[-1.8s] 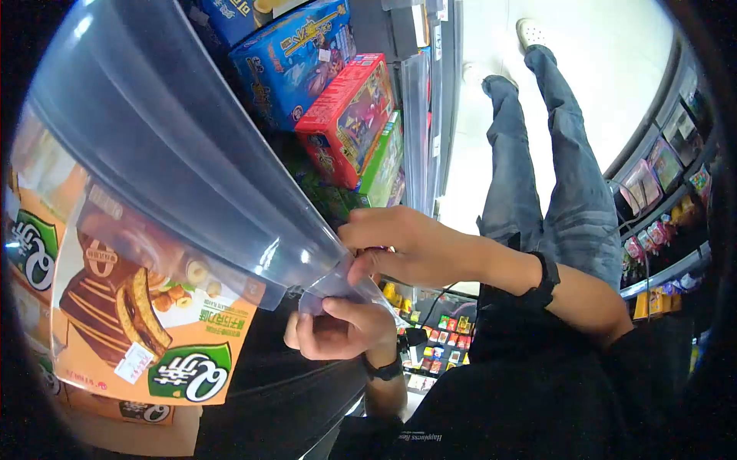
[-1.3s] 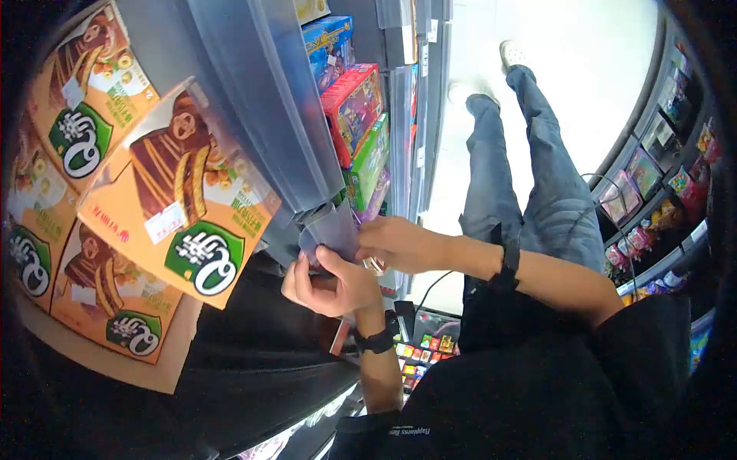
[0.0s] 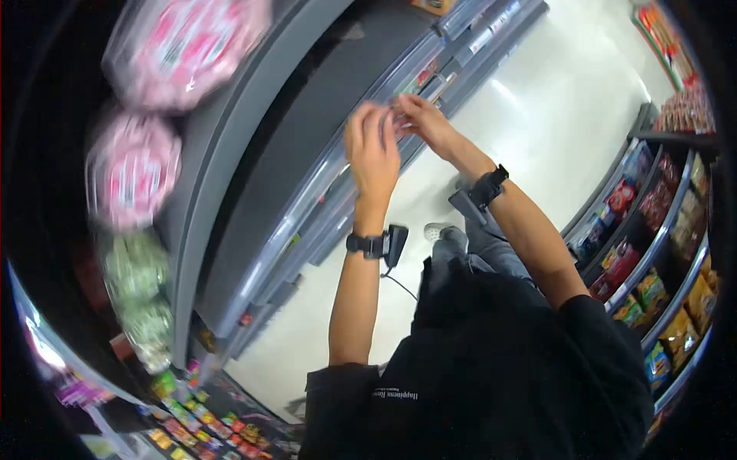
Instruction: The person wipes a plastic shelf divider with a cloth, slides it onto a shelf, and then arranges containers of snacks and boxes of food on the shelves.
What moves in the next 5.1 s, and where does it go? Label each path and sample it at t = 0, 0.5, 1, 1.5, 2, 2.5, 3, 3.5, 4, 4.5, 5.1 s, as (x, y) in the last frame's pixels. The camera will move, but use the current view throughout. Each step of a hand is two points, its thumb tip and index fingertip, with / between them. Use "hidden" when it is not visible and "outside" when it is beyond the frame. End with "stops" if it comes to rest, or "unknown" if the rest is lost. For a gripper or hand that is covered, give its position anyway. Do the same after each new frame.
long clear plastic shelf divider: (320, 184) (301, 214) (304, 223) (285, 243) (292, 223) (297, 228) (299, 224) (315, 193) stops
gray cloth: (351, 32) hidden hidden hidden hidden hidden hidden hidden (283, 222) (398, 298) (278, 215)
left hand: (387, 118)/(381, 108) (270, 261)/(279, 242) (269, 269)/(278, 242) (253, 302)/(254, 280) (256, 295)/(257, 274) (260, 287)/(262, 271) (232, 315)/(239, 298) (266, 273)/(259, 275) (303, 280)/(312, 261) (366, 277)/(375, 265) (238, 210)/(240, 204)
right hand: (400, 97)/(390, 103) (396, 98)/(392, 108) (402, 108)/(416, 120) (320, 181)/(301, 163) (329, 167)/(308, 152) (287, 241)/(269, 226) (284, 244)/(259, 228) (308, 55)/(308, 42) (294, 232)/(273, 220) (428, 302)/(420, 290) (502, 171)/(492, 154)

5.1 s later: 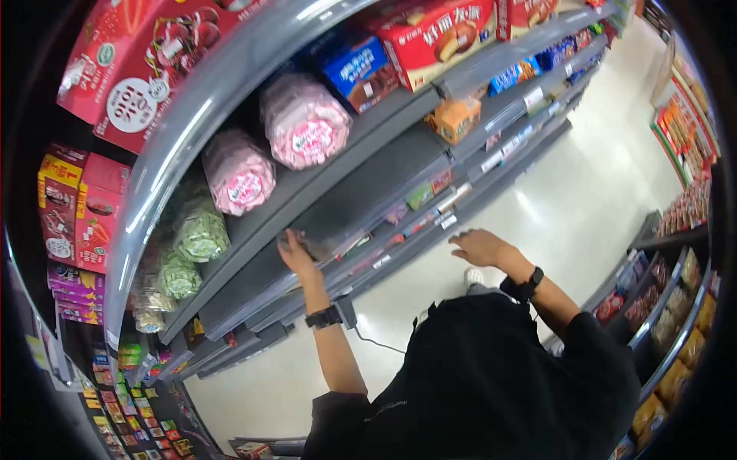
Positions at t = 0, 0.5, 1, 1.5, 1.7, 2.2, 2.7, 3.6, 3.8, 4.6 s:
gray cloth: (309, 245) (343, 204) (335, 210) stops
stack of pink snack tubs: (305, 121) (305, 121) (305, 121) (301, 126) (305, 126) (300, 128) (304, 163) (406, 165) (409, 156) (409, 155)
left hand: (287, 231)/(288, 230) (347, 200)/(321, 202) (294, 195)/(263, 182) (323, 146)/(256, 131) (320, 145)/(260, 131) (314, 141)/(260, 130) (352, 186)/(266, 174) (421, 179)/(381, 153) (418, 163)/(380, 144) (415, 155)/(382, 142)
right hand: (455, 253)/(454, 243) (468, 233)/(464, 223) (372, 184)/(352, 131) (285, 95)/(279, 87) (288, 98)/(284, 89) (268, 93)/(269, 85) (278, 126)/(273, 93) (401, 136)/(398, 117) (404, 126)/(400, 124) (406, 128)/(402, 120)

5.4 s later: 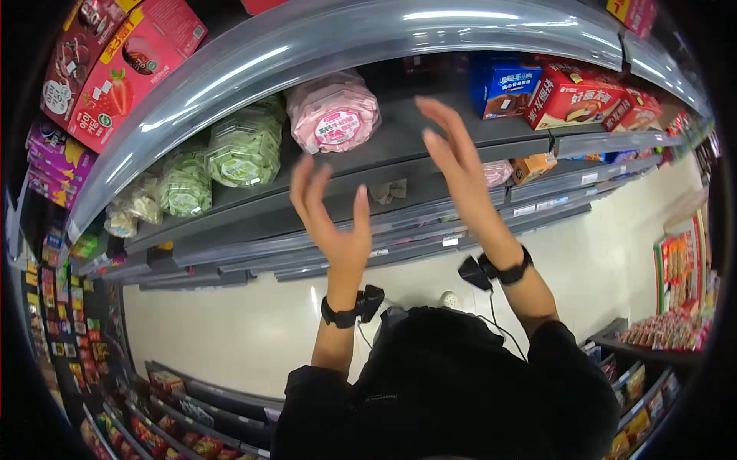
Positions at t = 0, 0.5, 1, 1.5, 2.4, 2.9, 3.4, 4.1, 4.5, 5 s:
gray cloth: (388, 191) (388, 191) (388, 191) (388, 191) (388, 191) (388, 191) (383, 190) (419, 199) (427, 122) (434, 127)
stack of pink snack tubs: (334, 113) (337, 113) (357, 181) (421, 231) (420, 184) (416, 187) (429, 187) stops
left hand: (362, 189)/(344, 168) (278, 109)/(290, 93) (285, 225)/(293, 175) (400, 249)/(387, 222) (399, 172)/(400, 166) (402, 175)/(408, 172) (382, 187)/(370, 175) (406, 202)/(393, 168) (243, 238)/(254, 199) (190, 181)/(203, 154)
right hand: (430, 134)/(425, 106) (364, 64)/(349, 66) (421, 166)/(402, 121) (458, 218)/(450, 198) (445, 156)/(443, 150) (434, 167)/(434, 155) (423, 224)/(422, 212) (418, 198)/(428, 170) (423, 121)/(439, 89) (280, 90)/(293, 77)

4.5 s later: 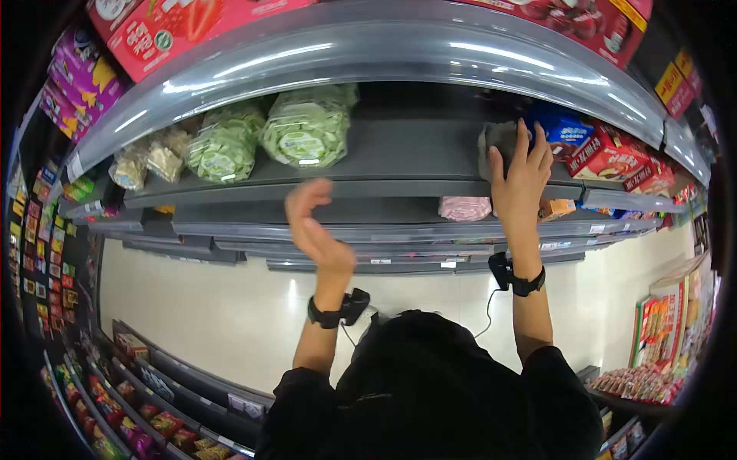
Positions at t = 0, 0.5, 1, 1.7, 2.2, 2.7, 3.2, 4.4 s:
stack of green snack tubs: (309, 127) (315, 128) (327, 128) (321, 130) (319, 128) (320, 128) (327, 123) (326, 116)
left hand: (310, 220)/(325, 180) (242, 143)/(259, 118) (279, 144)/(265, 119) (301, 150)/(270, 120) (299, 151)/(270, 120) (253, 119)/(281, 101) (270, 97)/(293, 85) (275, 66)/(300, 60)
right hand: (499, 149)/(520, 125) (359, 76)/(370, 68) (375, 69)/(374, 54) (366, 66)/(372, 45) (379, 59)/(388, 34) (362, 68)/(366, 41) (369, 83)/(363, 56) (379, 85)/(385, 88)

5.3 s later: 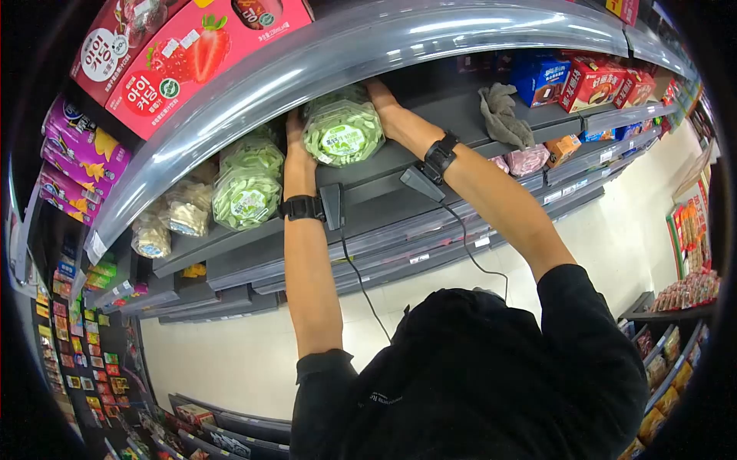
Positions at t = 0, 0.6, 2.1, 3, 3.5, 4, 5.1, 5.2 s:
stack of green snack tubs: (343, 128) (359, 148) (447, 256) (428, 204) (428, 196) stops
left hand: (291, 98)/(311, 93) (299, 121)/(324, 111) (398, 282)/(390, 261) (389, 175)/(402, 171) unknown
right hand: (360, 73)/(339, 83) (382, 87)/(361, 98) (460, 219)/(440, 211) (438, 167)/(429, 160) (439, 155)/(436, 149) (438, 150)/(434, 146) (449, 246)/(442, 230) (431, 257)/(423, 243)

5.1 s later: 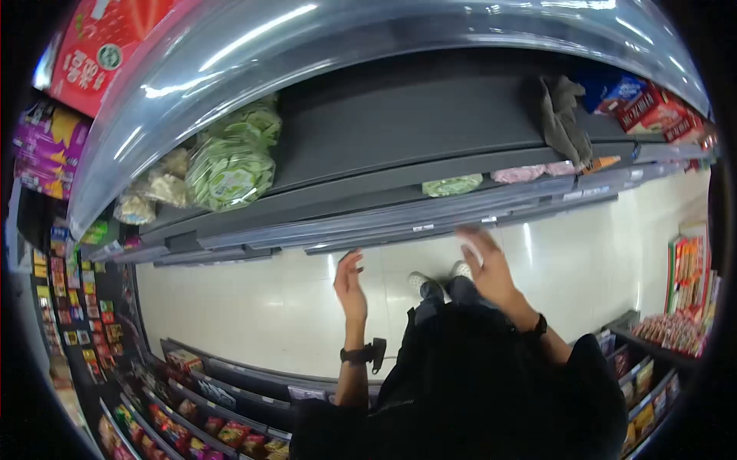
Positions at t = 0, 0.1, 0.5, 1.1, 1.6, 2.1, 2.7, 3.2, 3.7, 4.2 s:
stack of green snack tubs: (233, 159) (233, 159) (233, 159) (251, 147) (275, 132) (264, 138) (264, 138) (261, 142) (249, 156) (309, 237)
left hand: (351, 265)/(357, 254) (329, 273)/(334, 262) (223, 258)/(200, 238) (180, 149)/(198, 119) unknown
right hand: (466, 250)/(462, 231) (445, 263)/(439, 245) (353, 263)/(338, 219) (292, 108)/(299, 97) (282, 53)/(281, 60) (267, 66)/(256, 80) (269, 60)/(266, 67) (266, 77)/(256, 88) (247, 84)/(233, 98) (364, 248)/(378, 179)

